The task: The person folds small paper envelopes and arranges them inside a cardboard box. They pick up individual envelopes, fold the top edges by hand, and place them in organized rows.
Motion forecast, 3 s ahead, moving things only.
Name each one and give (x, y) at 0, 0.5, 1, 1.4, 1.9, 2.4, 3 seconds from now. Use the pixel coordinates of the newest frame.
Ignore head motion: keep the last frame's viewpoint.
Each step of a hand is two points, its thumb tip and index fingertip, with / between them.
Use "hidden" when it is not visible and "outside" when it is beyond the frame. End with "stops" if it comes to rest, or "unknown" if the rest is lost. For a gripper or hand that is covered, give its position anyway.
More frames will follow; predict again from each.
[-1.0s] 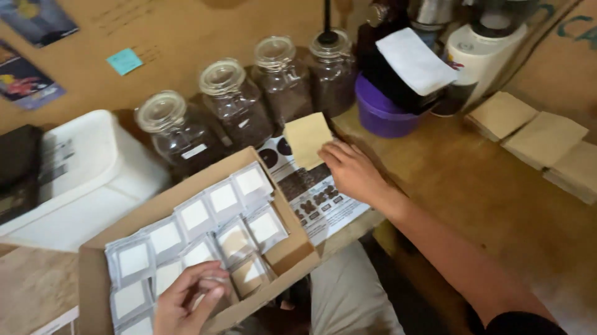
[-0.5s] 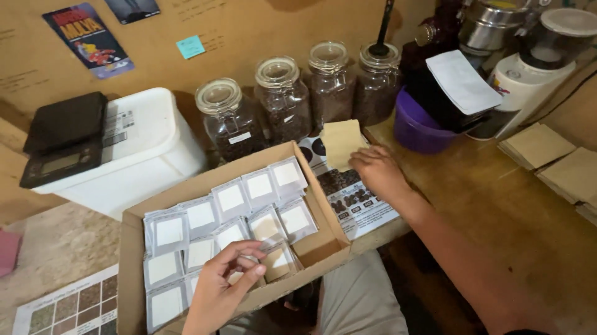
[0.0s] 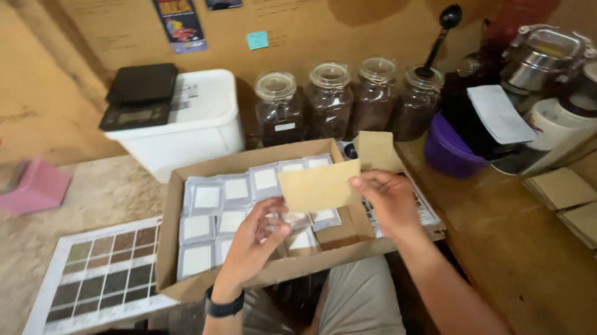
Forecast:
small brown paper envelope: (320, 186) (290, 212) (272, 214) (272, 207) (276, 202) (270, 209) (255, 200)
white drip coffee sachet: (291, 220) (297, 227) (303, 234) (297, 233) (300, 231) hidden hidden
left hand: (287, 226)/(284, 201) (271, 219)/(269, 225) (290, 234)/(277, 232) (286, 231)/(278, 231) (286, 227)/(281, 233) (278, 227)/(274, 238) (265, 223)/(265, 237)
right hand: (352, 181)/(352, 178) (316, 206)/(314, 205) (289, 229)/(286, 232) (289, 242)/(281, 228) (294, 235)/(285, 222) (290, 225)/(284, 227) (274, 232)/(273, 218)

